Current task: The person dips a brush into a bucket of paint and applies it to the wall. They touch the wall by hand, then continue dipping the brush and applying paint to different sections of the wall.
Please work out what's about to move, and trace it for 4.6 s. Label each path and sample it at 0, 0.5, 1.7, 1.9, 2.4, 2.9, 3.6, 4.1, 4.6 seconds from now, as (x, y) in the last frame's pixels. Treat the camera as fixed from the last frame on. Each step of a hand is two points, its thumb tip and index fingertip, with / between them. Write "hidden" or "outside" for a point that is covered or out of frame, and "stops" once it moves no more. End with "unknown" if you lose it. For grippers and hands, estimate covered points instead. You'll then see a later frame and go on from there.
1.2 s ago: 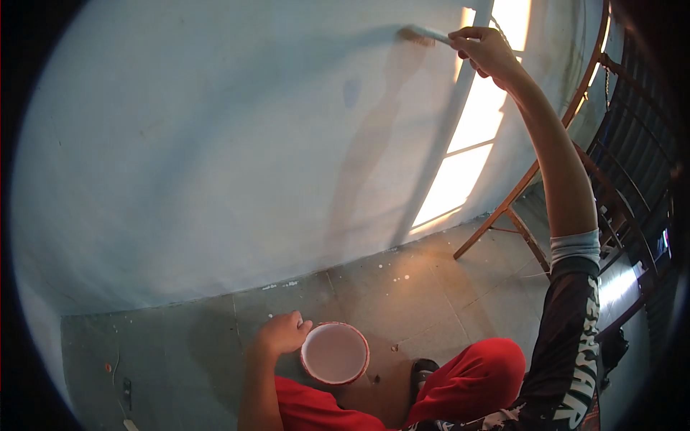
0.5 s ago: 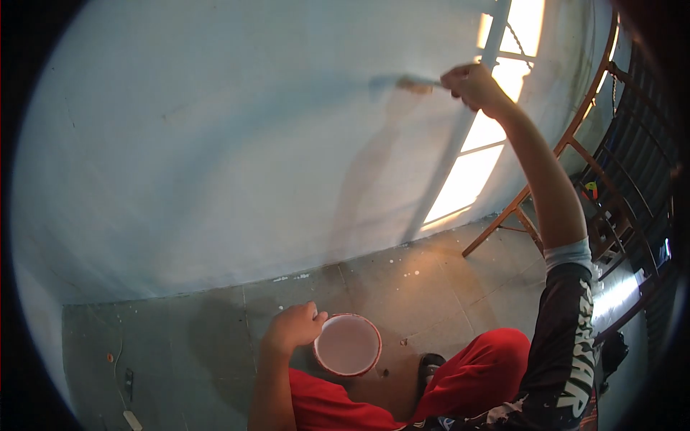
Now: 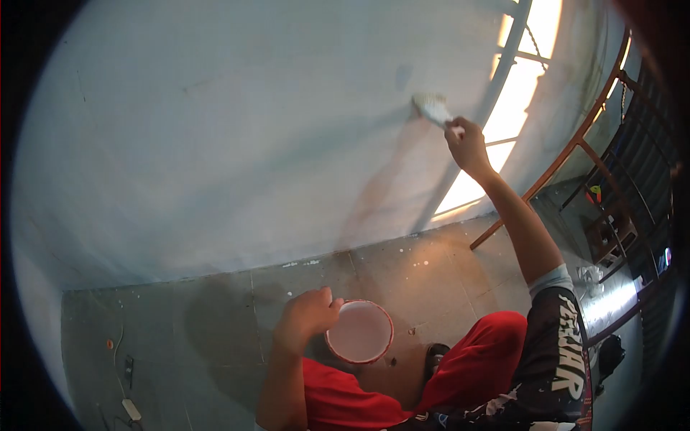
white paintbrush: (434, 110) (474, 22) (486, 143) (477, 186) (451, 309) (445, 310) (435, 310) (450, 305) (459, 288)
red-rimmed paint bucket: (359, 332) (359, 332) (401, 328) (421, 325) (430, 318) stops
left hand: (339, 297)/(324, 300) (332, 301)/(317, 304) (390, 300)/(388, 314) (400, 296)/(407, 315) (418, 287)/(403, 297) (395, 305)/(381, 306) (395, 302)/(377, 302) (397, 299)/(380, 298) (398, 286)/(384, 287)
right hand: (446, 125)/(447, 122) (501, 33)/(500, 38) (497, 158)/(487, 146) (490, 189)/(482, 178) (463, 299)/(452, 296) (428, 324)/(412, 320) (450, 295)/(451, 299) (465, 289)/(467, 296) (474, 273)/(474, 278)

